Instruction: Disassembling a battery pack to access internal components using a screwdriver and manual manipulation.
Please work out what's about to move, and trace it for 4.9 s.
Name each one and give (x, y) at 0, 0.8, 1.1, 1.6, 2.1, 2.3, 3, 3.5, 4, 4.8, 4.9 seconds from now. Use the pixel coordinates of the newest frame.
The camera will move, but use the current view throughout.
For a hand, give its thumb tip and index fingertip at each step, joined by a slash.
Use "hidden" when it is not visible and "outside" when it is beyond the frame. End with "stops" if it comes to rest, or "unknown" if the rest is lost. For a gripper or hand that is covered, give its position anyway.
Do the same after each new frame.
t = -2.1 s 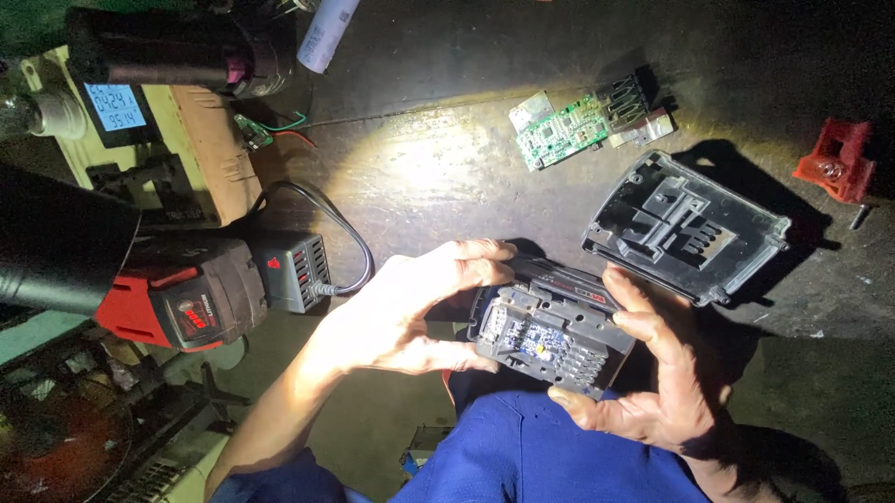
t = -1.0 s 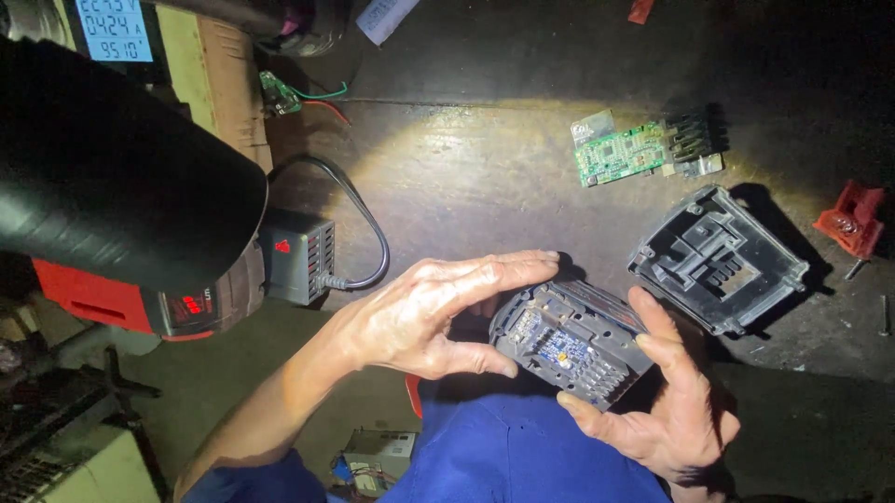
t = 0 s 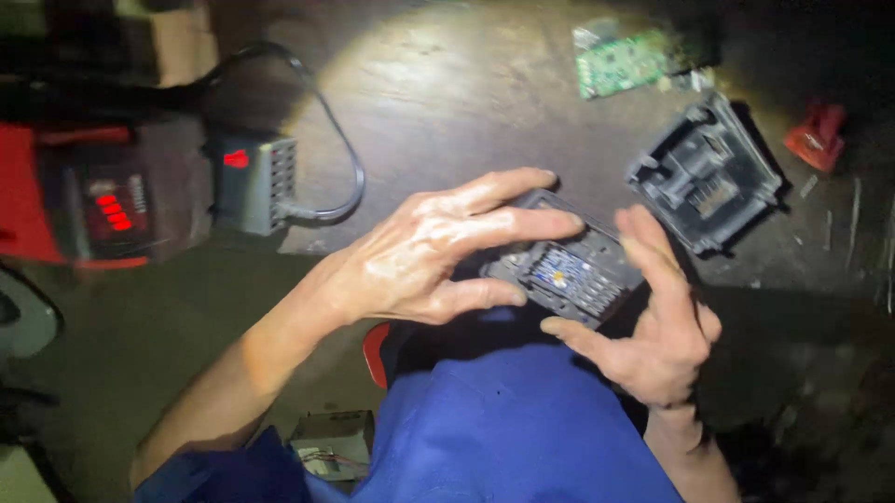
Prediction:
black battery pack base with blue cell holder: (566, 265) (547, 260) (541, 256) (539, 258) (540, 254) (533, 263) (517, 263) (519, 263) (524, 261) (513, 257) (507, 253)
black plastic terminal plate with circuit board: (564, 277) (551, 277) (552, 272) (556, 283) (554, 276) (544, 283) (514, 277) (520, 275) (523, 272) (516, 268) (512, 265)
left hand: (521, 301)/(566, 223) (608, 336)/(627, 237) (621, 331)/(607, 230) (580, 269)/(571, 212) (568, 298)/(574, 204) (558, 306)/(565, 215) (529, 311)/(483, 199) (485, 233)/(479, 183) (503, 278)/(471, 190) (571, 302)/(479, 197) (573, 303)/(483, 190)
right hand: (543, 317)/(628, 239) (638, 284)/(642, 270) (649, 283)/(659, 253) (603, 294)/(624, 215) (605, 237)/(616, 236) (593, 241)/(607, 239) (578, 294)/(586, 277) (584, 282)/(581, 283) (585, 289)/(587, 274) (587, 263)/(614, 307) (588, 261)/(612, 307)

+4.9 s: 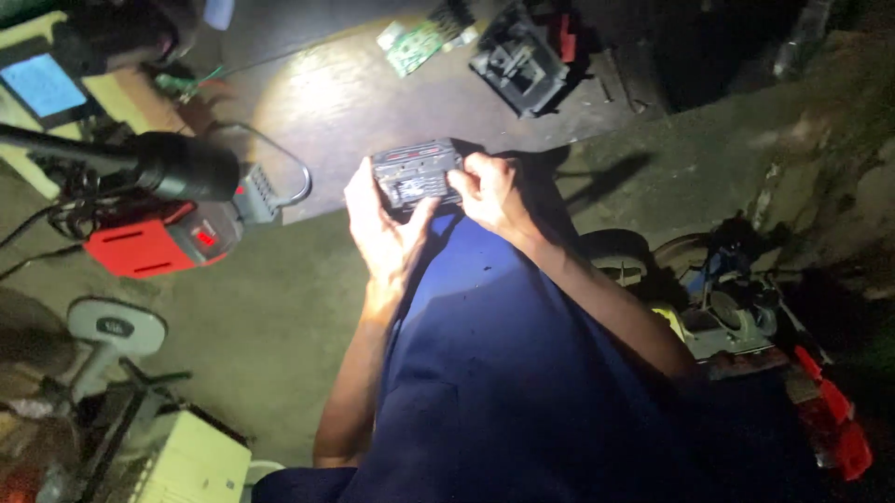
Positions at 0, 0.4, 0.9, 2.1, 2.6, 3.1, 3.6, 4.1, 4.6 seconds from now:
black battery pack base with blue cell holder: (417, 175) (417, 139) (403, 142) stops
black plastic terminal plate with circuit board: (418, 183) (417, 147) (397, 147) stops
black plastic battery top cover: (519, 60) (519, 60) hidden (430, 214) (441, 213) (434, 208) (428, 188) (419, 200) (448, 177)
red plastic latch button: (566, 38) (566, 38) hidden (461, 182) (432, 215) (431, 213) (416, 183) (418, 198) (415, 203)
left hand: (440, 200)/(367, 159) (421, 173)/(369, 124) (504, 78)/(490, 22) (433, 242)/(401, 207) (433, 246)/(417, 202) (417, 221)/(417, 175) (398, 172)/(408, 158) (360, 173)/(406, 159) (384, 155)/(434, 133)
right hand: (453, 168)/(475, 190) (538, 130)/(544, 117) (556, 59)/(571, 32) (465, 185)/(457, 164) (438, 220)/(428, 218) (433, 227)/(422, 207) (426, 179)/(436, 179) (434, 200)/(431, 198) (423, 198)/(428, 203)

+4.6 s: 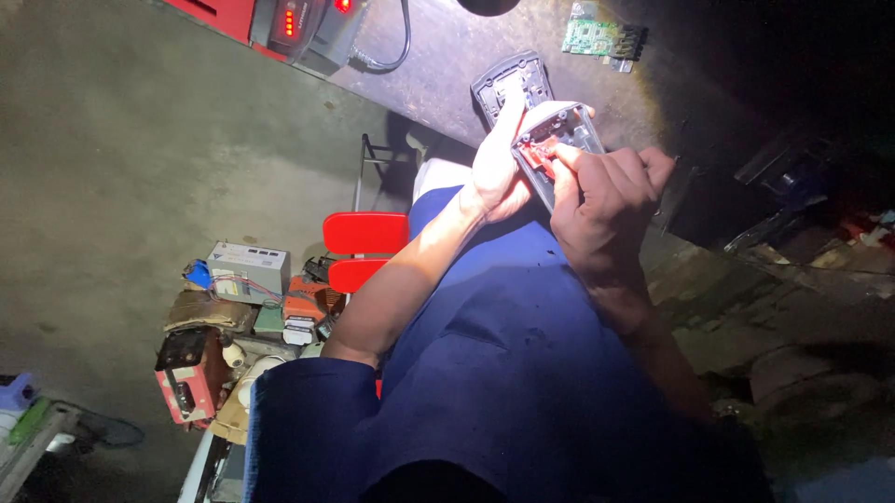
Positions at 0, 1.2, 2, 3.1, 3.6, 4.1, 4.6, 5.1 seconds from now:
black plastic battery top cover: (559, 154) (564, 155) (527, 192) (539, 198) (537, 203) (533, 196) (525, 201) (486, 196)
red plastic latch button: (540, 154) (549, 157) (521, 171) (534, 165) (525, 186) (521, 172) (513, 178) (475, 173)
left hand: (516, 92)/(580, 108) (518, 89)/(580, 112) (526, 128)/(570, 142) (539, 184)/(527, 162) (536, 194)/(520, 171) (512, 188)/(503, 160) (505, 192)/(502, 149) (478, 190)/(464, 145)
right hand: (559, 155)/(562, 162) (545, 168)/(562, 144) (535, 173)/(579, 119) (536, 158)/(542, 135) (534, 166)/(536, 148) (531, 178)/(533, 154) (524, 181)/(529, 156) (649, 68)/(653, 47)

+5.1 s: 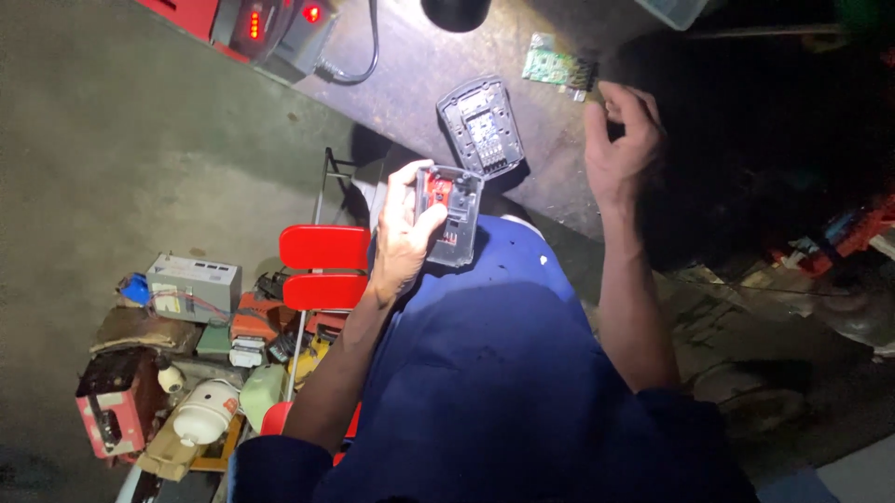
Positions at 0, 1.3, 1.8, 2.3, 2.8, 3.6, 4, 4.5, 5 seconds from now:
black battery pack base with blue cell holder: (481, 129) (481, 129) (481, 129) (481, 129) (481, 129) (481, 129) (481, 146) (464, 190) (459, 189)
black plastic terminal plate with circuit board: (482, 131) (482, 131) (482, 131) (482, 131) (482, 131) (482, 131) (484, 146) (478, 179) (471, 172)
black plastic battery top cover: (449, 215) (446, 192) (447, 192) (457, 200) (500, 218) (558, 143) (557, 124) (506, 139) (494, 159)
red plastic latch button: (439, 193) (433, 185) (433, 191) (440, 192) (481, 196) (543, 123) (543, 106) (488, 124) (478, 148)
red plastic latch button: hidden hidden (449, 176) (461, 176) (510, 195) (572, 120) (572, 103) (511, 116) (494, 132)
left hand: (442, 209)/(429, 166) (452, 190)/(420, 164) (449, 201)/(434, 153) (451, 205)/(440, 159) (490, 212)/(494, 177) (444, 153)/(475, 78) (439, 171)/(478, 102) (460, 207)/(465, 138) (455, 197)/(447, 131)
right hand: (600, 105)/(602, 87) (471, 178)/(476, 161) (463, 182)/(476, 158) (462, 178)/(475, 145) (522, 197)/(498, 201) (602, 125)/(552, 111) (601, 104)/(554, 92) (531, 120)/(504, 90) (504, 141)/(484, 113)

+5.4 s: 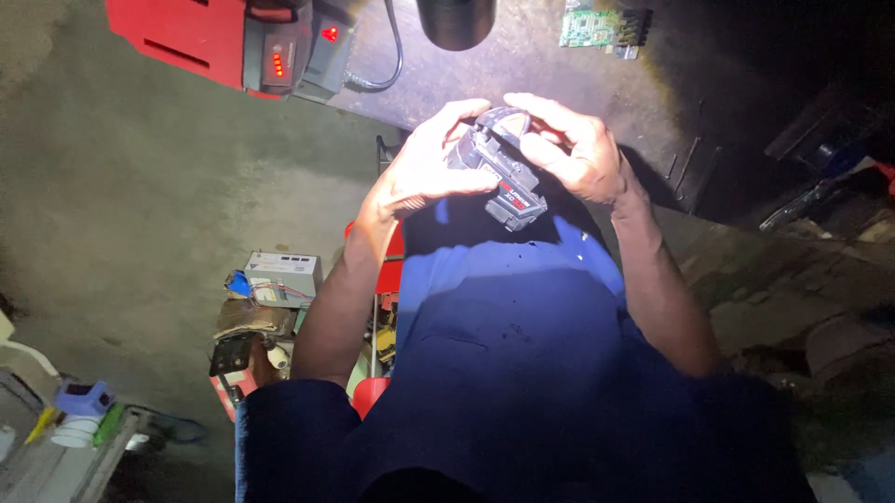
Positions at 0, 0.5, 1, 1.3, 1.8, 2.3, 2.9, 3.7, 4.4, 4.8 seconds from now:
black plastic battery top cover: (520, 140) (524, 140) (530, 154) (535, 159) (535, 169) (530, 155) (535, 148) (570, 120) (579, 113) (579, 113)
red plastic latch button: hidden hidden hidden hidden hidden hidden (517, 139) (551, 110) stops
red plastic latch button: (531, 119) (532, 130) (541, 150) (546, 149) (537, 147) (541, 148) (537, 132) (575, 95) stops
left hand: (494, 185)/(487, 105) (504, 191)/(483, 100) (515, 199)/(482, 114) (523, 190)/(493, 121) (513, 199)/(496, 123) (514, 211)/(496, 115) (509, 205)/(499, 109) (505, 204)/(505, 126) (499, 212)/(492, 127) (512, 216)/(506, 138)
right hand: (526, 144)/(510, 101) (538, 144)/(524, 105) (546, 162)/(537, 119) (550, 160)/(539, 121) (545, 153)/(528, 129) (551, 144)/(534, 121) (556, 131)/(539, 111) (585, 106)/(595, 73) (507, 184)/(525, 139) (495, 190)/(501, 153)

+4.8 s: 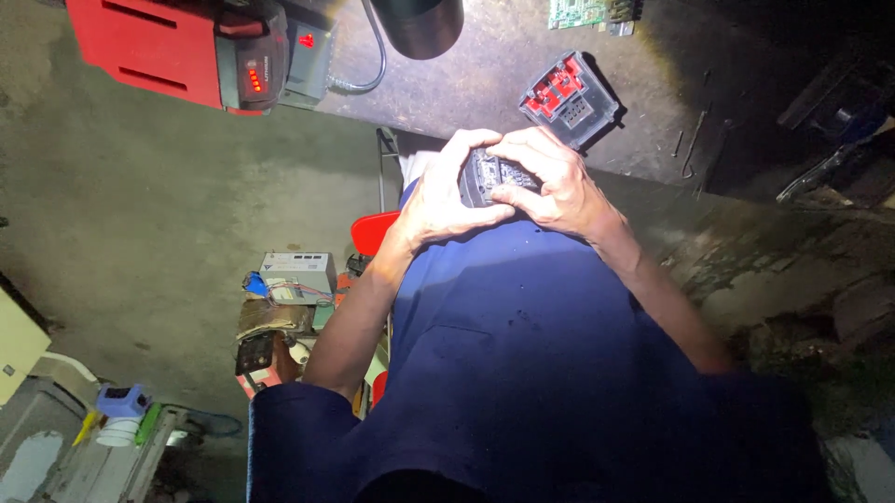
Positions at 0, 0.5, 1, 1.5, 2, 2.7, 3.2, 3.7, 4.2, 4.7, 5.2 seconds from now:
black battery pack base with blue cell holder: (498, 179) (498, 182) (499, 188) (464, 116) (459, 92) stops
black plastic terminal plate with circuit board: (505, 175) (505, 179) (531, 177) (634, 175) (644, 154) (671, 168) (635, 164) (595, 165) (610, 172) (605, 185) (608, 191)
black plastic battery top cover: (571, 102) (571, 102) (571, 102) (571, 102) (571, 102) (612, 135) (573, 146) (592, 146) (599, 160) (592, 179) (596, 179)
red plastic latch button: (545, 99) (545, 99) (545, 99) (545, 99) (545, 99) (586, 135) (553, 151) (577, 155) (577, 173) (577, 191) (584, 185)
red plastic latch button: (566, 80) (566, 80) (566, 80) (566, 80) (566, 80) (595, 113) (555, 133) (588, 136) (586, 152) (583, 169) (590, 167)
left hand: (507, 213)/(496, 134) (507, 215)/(492, 137) (502, 220)/(484, 149) (469, 159)/(421, 62) (498, 136)/(482, 116) (565, 125)/(555, 120) (537, 140)/(547, 99) (564, 174)/(582, 109) (561, 177)/(582, 128) (558, 190)/(584, 144) (557, 195)/(583, 143)
right hand: (487, 189)/(491, 151) (488, 194)/(494, 158) (526, 179)/(523, 150) (709, 121)/(635, 99) (617, 161)/(645, 102) (607, 180)/(701, 98) (609, 184)/(660, 127) (565, 215)/(621, 130) (589, 206)/(637, 133) (584, 220)/(624, 151) (593, 212)/(621, 159)

